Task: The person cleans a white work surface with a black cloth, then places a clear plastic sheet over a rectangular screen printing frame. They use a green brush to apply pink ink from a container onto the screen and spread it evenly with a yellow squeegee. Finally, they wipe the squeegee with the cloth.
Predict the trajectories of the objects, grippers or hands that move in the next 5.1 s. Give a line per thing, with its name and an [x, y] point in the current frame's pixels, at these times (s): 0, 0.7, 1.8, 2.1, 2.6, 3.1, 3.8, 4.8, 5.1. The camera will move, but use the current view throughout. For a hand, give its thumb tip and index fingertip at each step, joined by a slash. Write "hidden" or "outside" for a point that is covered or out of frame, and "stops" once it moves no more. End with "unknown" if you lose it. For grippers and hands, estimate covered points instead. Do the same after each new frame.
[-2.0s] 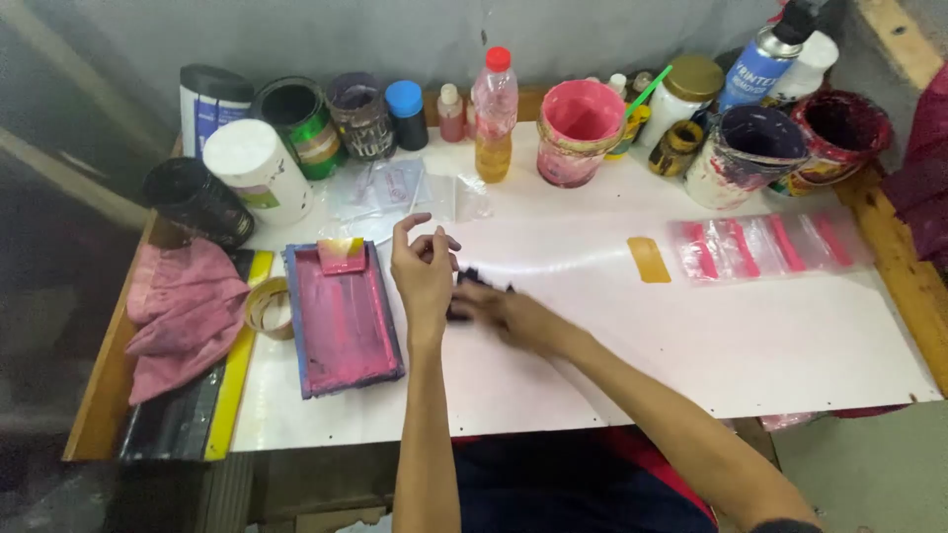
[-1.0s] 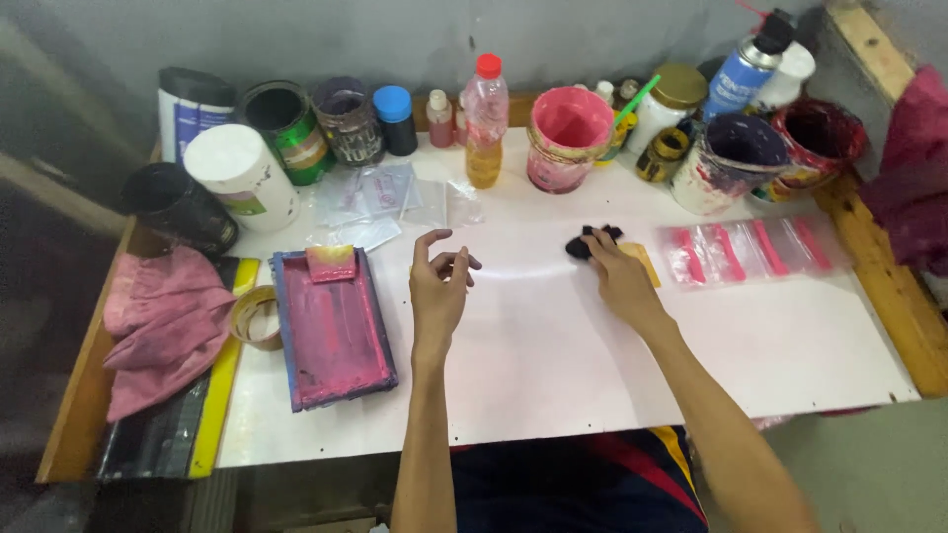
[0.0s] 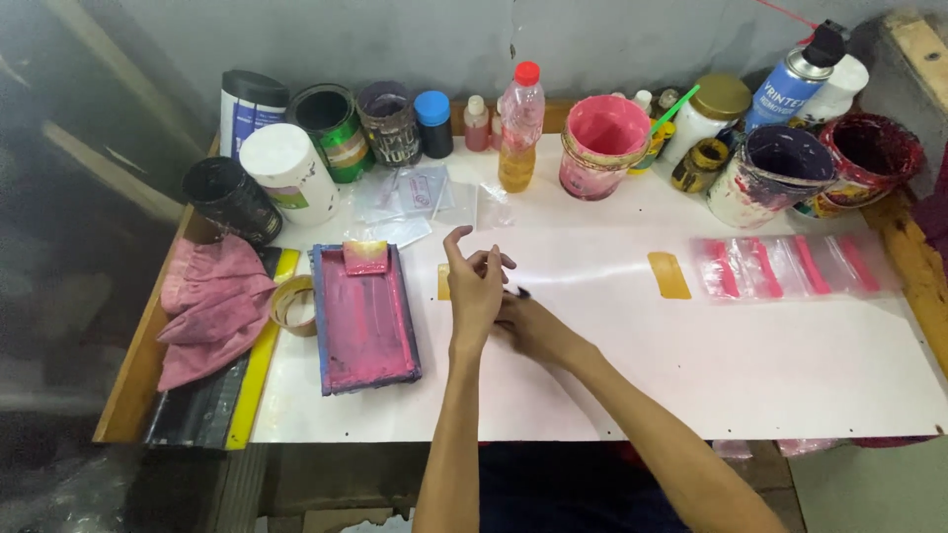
black cloth: [511, 306] [544, 281] [529, 347] [621, 271] [655, 327] [763, 351] stops
left hand: [493, 254]/[473, 232] [507, 263]/[463, 229] [462, 259]/[416, 229] [470, 261]/[426, 228] [522, 256]/[519, 253] [493, 264]/[498, 288] [476, 247]/[474, 236] [469, 228]/[487, 228] [442, 198]/[446, 191]
right hand: [490, 330]/[477, 326] [507, 305]/[500, 278] [535, 371]/[514, 362] [612, 300]/[607, 265] [670, 351]/[635, 332] [575, 268]/[584, 279] [494, 211]/[498, 209] [474, 202]/[515, 177] [501, 198]/[509, 194]

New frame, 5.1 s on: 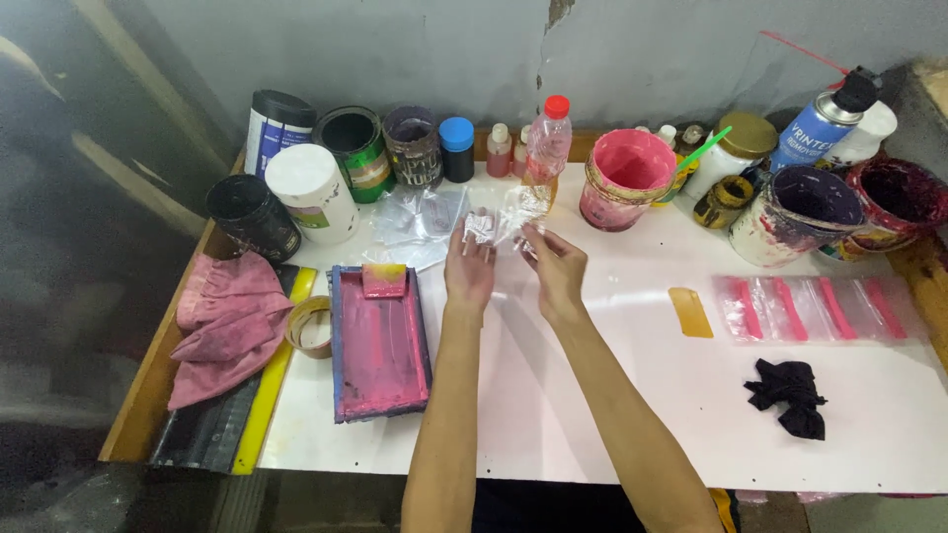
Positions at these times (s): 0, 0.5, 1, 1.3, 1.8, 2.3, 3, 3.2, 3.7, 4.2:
long clear plastic strip: [501, 222] [536, 263] [592, 326] [593, 321] [589, 311] [592, 315] [587, 313] stops
left hand: [461, 224]/[464, 217] [450, 217]/[441, 208] [501, 305]/[471, 276] [492, 310]/[468, 282] [492, 304]/[471, 274] [485, 306]/[456, 275] [491, 301]/[475, 273] [488, 299]/[472, 267] stops
right hand: [521, 227]/[528, 223] [611, 296]/[618, 279] [669, 324]/[677, 315] [678, 321]/[684, 312] [671, 314]/[673, 306] [687, 315]/[690, 301] [672, 325]/[675, 308] stops

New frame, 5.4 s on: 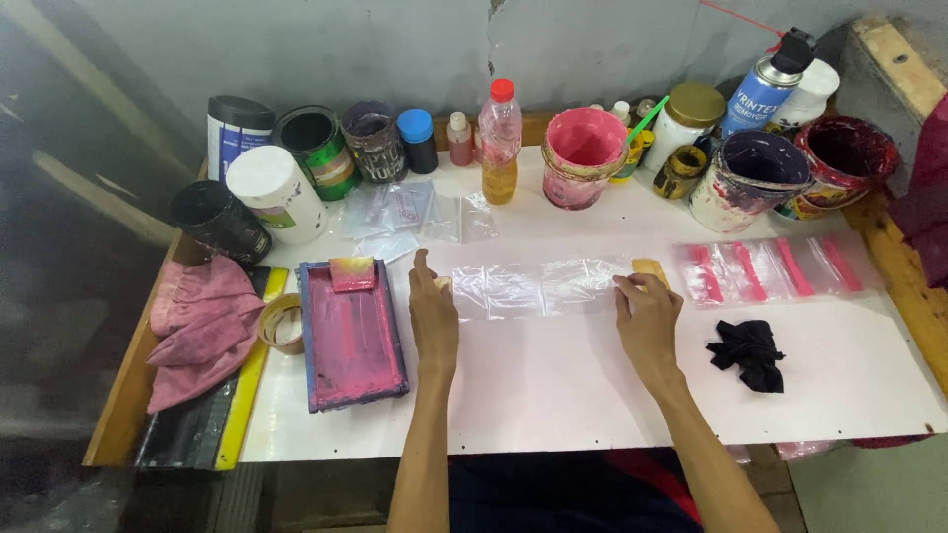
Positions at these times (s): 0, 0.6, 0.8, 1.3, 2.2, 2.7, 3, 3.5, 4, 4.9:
left hand: [444, 290]/[425, 253] [467, 295]/[464, 267] [470, 294]/[467, 267] [491, 298]/[487, 266] [514, 311]/[526, 273] [544, 329]/[544, 302] [526, 290]/[522, 269] [540, 295]/[537, 271] [486, 285]/[474, 257] [456, 290]/[442, 268]
right hand: [617, 293]/[613, 281] [623, 289]/[627, 264] [618, 284]/[620, 259] [596, 290]/[599, 259] [570, 297]/[568, 262] [555, 289]/[545, 266] [593, 280]/[593, 249] [575, 292]/[578, 261] [592, 290]/[596, 260] [620, 288]/[631, 269]

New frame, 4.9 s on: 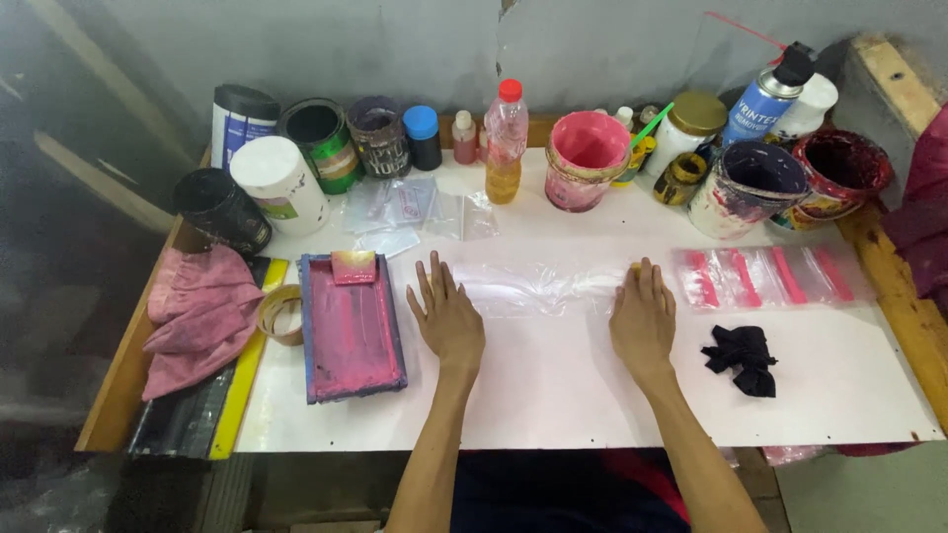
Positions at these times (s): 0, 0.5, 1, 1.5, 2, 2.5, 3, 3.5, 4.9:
blue screen printing frame with pink mesh: [353, 327] [353, 327] [354, 321] [498, 284] [520, 290] [519, 291] [511, 294] [490, 293] [475, 294]
yellow squeegee with pink ink: [354, 266] [354, 266] [354, 266] [514, 230] [539, 238] [541, 237] [531, 240] [500, 241] [481, 241]
left hand: [458, 288]/[445, 265] [379, 303]/[362, 297] [332, 316]/[294, 301] [434, 274]/[438, 246] [466, 237]/[472, 228] [454, 225]/[468, 218] [450, 222]/[458, 218] [448, 252]/[451, 246] [440, 297]/[436, 282]
right hand: [620, 291]/[631, 272] [449, 319]/[440, 302] [387, 334]/[394, 327] [529, 309]/[533, 299] [554, 312]/[558, 302] [555, 313]/[558, 306] [545, 316]/[546, 310] [523, 311]/[526, 304] [510, 305]/[512, 298]

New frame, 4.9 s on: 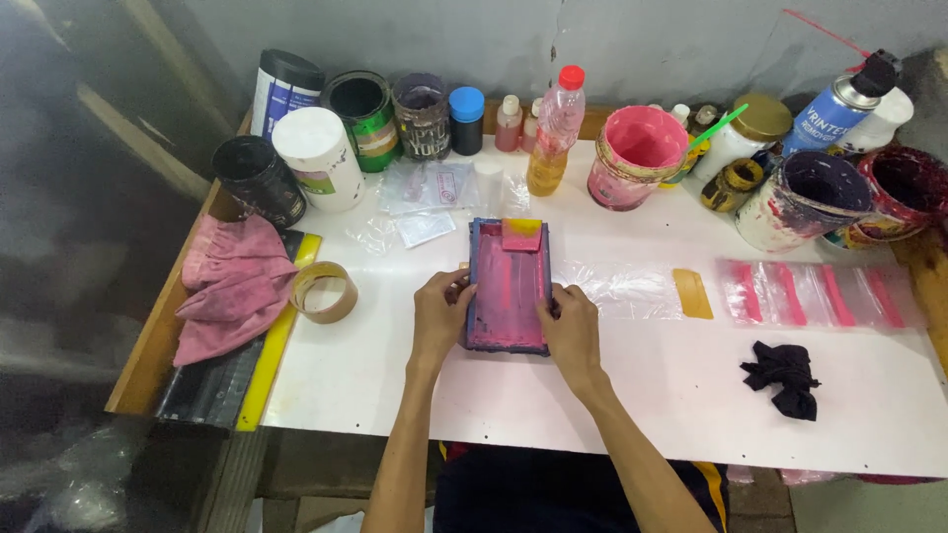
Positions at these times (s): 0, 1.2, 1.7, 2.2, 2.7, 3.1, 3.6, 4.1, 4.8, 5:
right hand: [544, 302]/[546, 295] [550, 310]/[551, 299] [551, 309]/[551, 298] [599, 296]/[593, 287] [550, 316]/[555, 302] [549, 315]/[551, 301] [550, 315]/[551, 300] [549, 317]/[552, 300] [649, 226]/[644, 226] [676, 207]/[665, 202]

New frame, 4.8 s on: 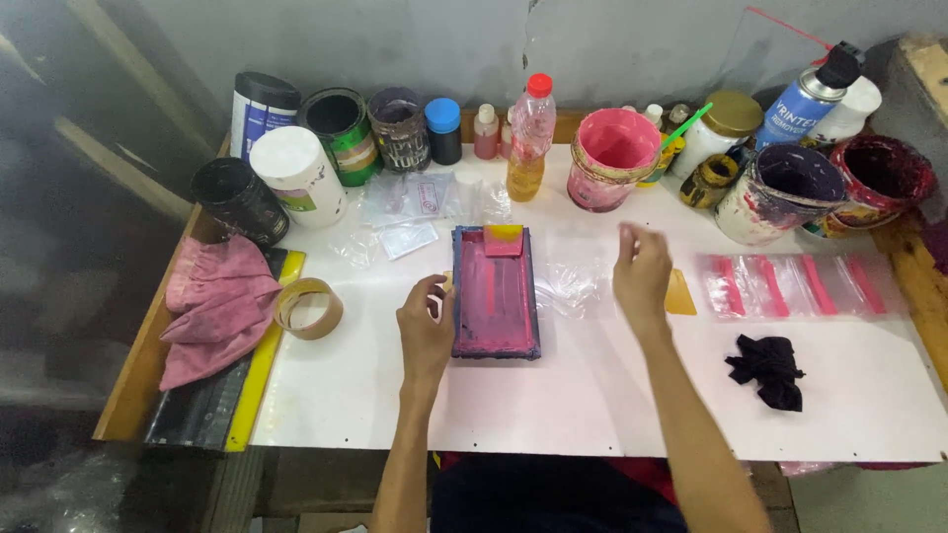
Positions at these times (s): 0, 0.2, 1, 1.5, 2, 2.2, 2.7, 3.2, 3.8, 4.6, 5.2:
pink ink container: [610, 158] [610, 158] [610, 158] [610, 158] [610, 158] [610, 158] [610, 160] [619, 194] [611, 209] [533, 248] [529, 249]
green-handled brush: [684, 126] [684, 126] [684, 126] [684, 126] [684, 126] [684, 126] [683, 129] [674, 183] [706, 223] [612, 293] [593, 316]
left hand: [449, 292]/[446, 280] [462, 289]/[460, 278] [454, 295]/[453, 277] [453, 296]/[453, 280] [453, 295]/[453, 280] [450, 292]/[453, 281] [473, 286]/[472, 274] [596, 270]/[583, 237] [626, 249]/[560, 181] [539, 260]/[490, 204] [535, 256]/[489, 209]
right hand: [628, 226]/[624, 226] [654, 206]/[644, 201] [508, 234]/[502, 226] [499, 230]/[493, 224] [494, 225]/[491, 218] [532, 214]/[525, 210] [650, 184]/[634, 185] [646, 225]/[636, 218] [651, 241]/[634, 229] [586, 291]/[577, 267] [574, 311]/[561, 297]

